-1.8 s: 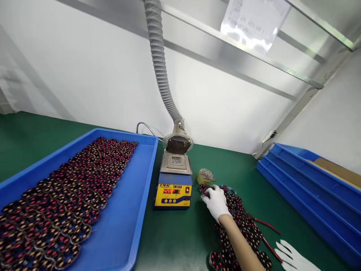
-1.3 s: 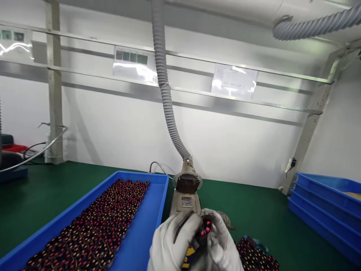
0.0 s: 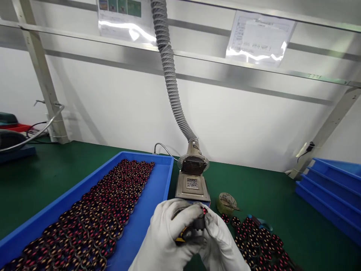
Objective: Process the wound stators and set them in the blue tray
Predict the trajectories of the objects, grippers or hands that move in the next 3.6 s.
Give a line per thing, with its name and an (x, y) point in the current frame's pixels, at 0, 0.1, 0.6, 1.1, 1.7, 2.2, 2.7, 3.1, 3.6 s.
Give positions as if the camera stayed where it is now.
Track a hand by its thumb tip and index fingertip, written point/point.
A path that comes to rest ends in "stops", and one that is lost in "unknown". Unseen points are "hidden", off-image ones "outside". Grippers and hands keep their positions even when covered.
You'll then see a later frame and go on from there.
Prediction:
black stator with red windings: (198, 221) (198, 220) (198, 225) (190, 221) (197, 223) (193, 229) (197, 219) (188, 231) (194, 229)
left hand: (193, 229)/(201, 210) (194, 228)/(201, 212) (199, 242)/(201, 209) (189, 219)/(190, 207) (196, 241)/(202, 211) (173, 207)/(174, 206) (175, 217)/(174, 209) (177, 210)/(179, 207) (181, 212)/(176, 205)
right hand: (202, 216)/(193, 206) (201, 219)/(195, 205) (207, 217)/(196, 209) (197, 223)/(191, 208) (209, 214)/(196, 209) (204, 221)/(190, 218) (189, 229)/(203, 210) (185, 234)/(196, 231) (188, 234)/(204, 234)

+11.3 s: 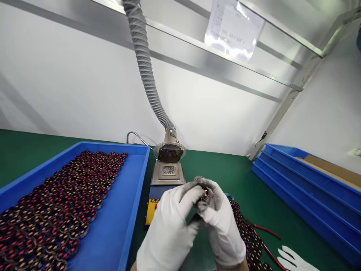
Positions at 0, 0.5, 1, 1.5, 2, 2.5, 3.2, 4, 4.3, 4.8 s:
black stator with copper windings: (204, 199) (195, 201) (189, 204) (187, 199) (184, 202) (184, 199) (180, 203) (186, 205) (182, 205) (181, 206)
left hand: (190, 210)/(201, 188) (190, 204)/(193, 195) (188, 203)/(190, 196) (179, 200)/(188, 195) (172, 197)/(179, 198) (168, 193)/(174, 192) (171, 196)/(171, 186) (188, 218)/(192, 195) (189, 213)/(192, 198) (172, 205)/(175, 195)
right hand: (195, 203)/(202, 182) (199, 207)/(196, 187) (188, 212)/(190, 199) (197, 197)/(195, 182) (192, 202)/(183, 189) (192, 200)/(184, 188) (187, 205)/(182, 190) (195, 198)/(189, 192) (194, 199)/(186, 193) (190, 205)/(181, 195)

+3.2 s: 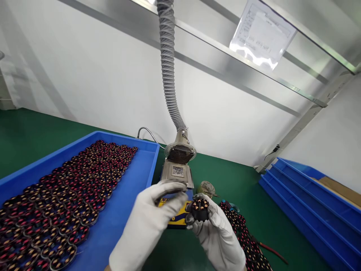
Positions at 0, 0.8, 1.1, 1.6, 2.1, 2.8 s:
left hand: (191, 200)/(192, 190) (204, 225)/(213, 203) (210, 222)/(216, 207) (191, 210)/(197, 200) (204, 201)/(204, 195) (189, 200)/(183, 182)
right hand: (208, 212)/(201, 195) (216, 207)/(208, 199) (216, 208)/(206, 199) (211, 213)/(200, 201) (193, 220)/(198, 216) (197, 215)/(208, 211)

